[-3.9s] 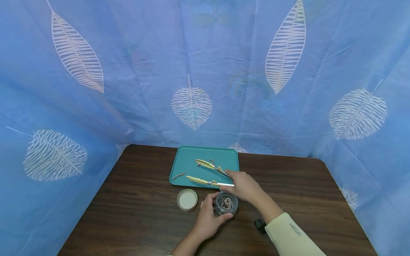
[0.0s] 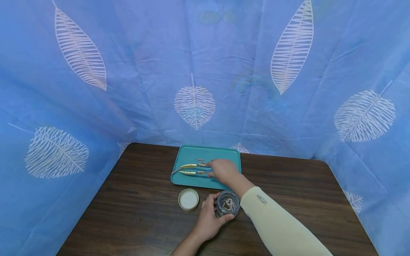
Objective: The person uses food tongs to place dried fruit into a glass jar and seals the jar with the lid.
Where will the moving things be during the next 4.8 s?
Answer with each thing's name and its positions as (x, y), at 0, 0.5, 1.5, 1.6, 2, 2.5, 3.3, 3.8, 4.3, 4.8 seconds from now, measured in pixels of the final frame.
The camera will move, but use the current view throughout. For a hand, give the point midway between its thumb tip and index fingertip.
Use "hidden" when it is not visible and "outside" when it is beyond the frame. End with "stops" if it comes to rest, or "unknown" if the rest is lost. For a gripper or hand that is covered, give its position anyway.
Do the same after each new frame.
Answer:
yellow-tipped metal tongs: (201, 169) (200, 168) (220, 170) (222, 172) (234, 178) (248, 191) (262, 216) (268, 211) (264, 199) (251, 183)
long dried fruit strip: (177, 171) (178, 170) (193, 166) (194, 167) (203, 167) (215, 175) (227, 197) hidden hidden hidden
right hand: (211, 171) (210, 170) (231, 173) (233, 175) (246, 183) (260, 198) (273, 223) (280, 219) (272, 207) (261, 189)

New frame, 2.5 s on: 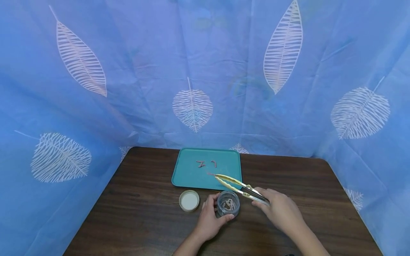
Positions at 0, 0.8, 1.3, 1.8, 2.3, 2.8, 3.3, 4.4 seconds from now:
yellow-tipped metal tongs: (246, 191) (261, 214) (266, 209) (262, 198) (250, 183) (236, 170) (231, 172) (231, 174)
long dried fruit strip: (213, 175) (226, 196) hidden hidden hidden hidden hidden hidden
right hand: (258, 197) (272, 221) (279, 217) (271, 205) (259, 188) (245, 177) (242, 178) (242, 180)

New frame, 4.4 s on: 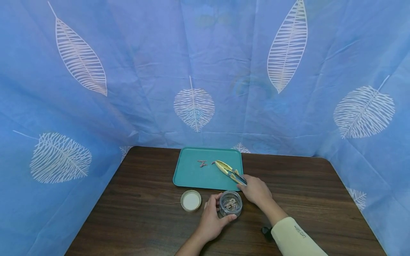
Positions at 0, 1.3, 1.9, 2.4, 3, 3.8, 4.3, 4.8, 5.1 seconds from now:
yellow-tipped metal tongs: (233, 174) (245, 185) (256, 196) (258, 209) (261, 218) (256, 197) (241, 180) (229, 172) (224, 171)
short bent dried fruit strip: (214, 163) (220, 165) (228, 172) (226, 184) hidden hidden hidden hidden hidden
right hand: (244, 180) (254, 194) (265, 205) (267, 218) (275, 228) (264, 205) (251, 187) (239, 178) (235, 176)

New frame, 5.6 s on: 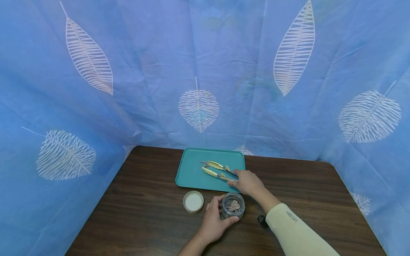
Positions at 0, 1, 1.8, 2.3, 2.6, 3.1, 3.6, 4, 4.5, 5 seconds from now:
yellow-tipped metal tongs: (224, 172) (229, 174) (243, 184) (248, 190) (254, 196) (258, 205) (264, 213) (264, 219) (263, 207) (252, 191)
forked dried fruit piece: (206, 166) (209, 166) (220, 172) (224, 175) (227, 179) (229, 186) (232, 194) hidden hidden hidden
right hand: (235, 177) (240, 180) (253, 191) (259, 198) (264, 204) (268, 213) (273, 222) (276, 226) (273, 215) (260, 199)

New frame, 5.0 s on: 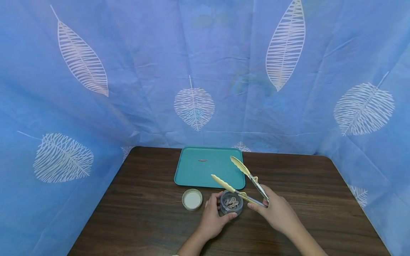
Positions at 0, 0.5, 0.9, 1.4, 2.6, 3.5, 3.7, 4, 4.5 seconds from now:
yellow-tipped metal tongs: (249, 187) (233, 175) (227, 170) (224, 166) (219, 166) (224, 169) (227, 170) (231, 172) (238, 181)
short straight dried fruit strip: (202, 160) (202, 160) (202, 160) (202, 160) (201, 160) (203, 163) (205, 161) (208, 161) (212, 166)
right hand: (257, 194) (243, 182) (238, 175) (234, 171) (232, 171) (235, 174) (238, 175) (242, 178) (249, 188)

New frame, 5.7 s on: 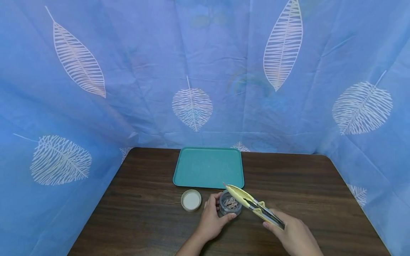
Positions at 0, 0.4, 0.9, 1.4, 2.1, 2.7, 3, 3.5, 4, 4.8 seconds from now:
yellow-tipped metal tongs: (259, 207) (264, 214) (266, 214) (284, 199) (306, 204) (301, 208) stops
right hand: (268, 217) (274, 224) (277, 222) (294, 209) (316, 218) (309, 227) (308, 228) (308, 222) (282, 206) (237, 202)

